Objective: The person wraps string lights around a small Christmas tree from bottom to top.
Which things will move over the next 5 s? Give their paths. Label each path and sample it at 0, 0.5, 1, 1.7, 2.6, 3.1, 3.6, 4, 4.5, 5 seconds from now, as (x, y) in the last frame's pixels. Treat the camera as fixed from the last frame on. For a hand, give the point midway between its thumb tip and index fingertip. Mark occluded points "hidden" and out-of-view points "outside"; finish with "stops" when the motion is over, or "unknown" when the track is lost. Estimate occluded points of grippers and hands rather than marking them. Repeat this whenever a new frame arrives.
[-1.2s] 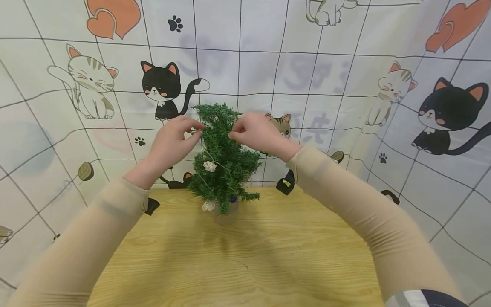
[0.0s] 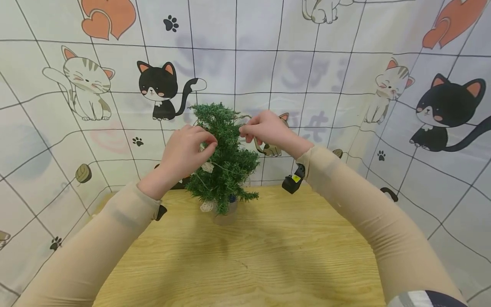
string lights with white woven balls: (207, 167) (207, 167) (207, 166) (209, 168) (219, 177) (221, 176) stops
left hand: (218, 144) (215, 143) (213, 140) (197, 125) (203, 128) (204, 121) (206, 120) (204, 125) (203, 125) (200, 131)
right hand: (244, 133) (231, 129) (223, 126) (225, 124) (224, 123) (222, 121) (223, 121) (220, 122) (218, 123) (223, 128)

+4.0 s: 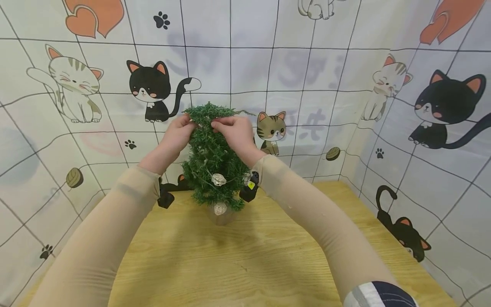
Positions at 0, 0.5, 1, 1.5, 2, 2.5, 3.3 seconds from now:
left hand: (199, 126) (197, 126) (194, 131) (202, 149) (207, 151) (207, 150) (203, 146)
right hand: (215, 122) (213, 123) (218, 128) (218, 129) (219, 130) (221, 130) (232, 128)

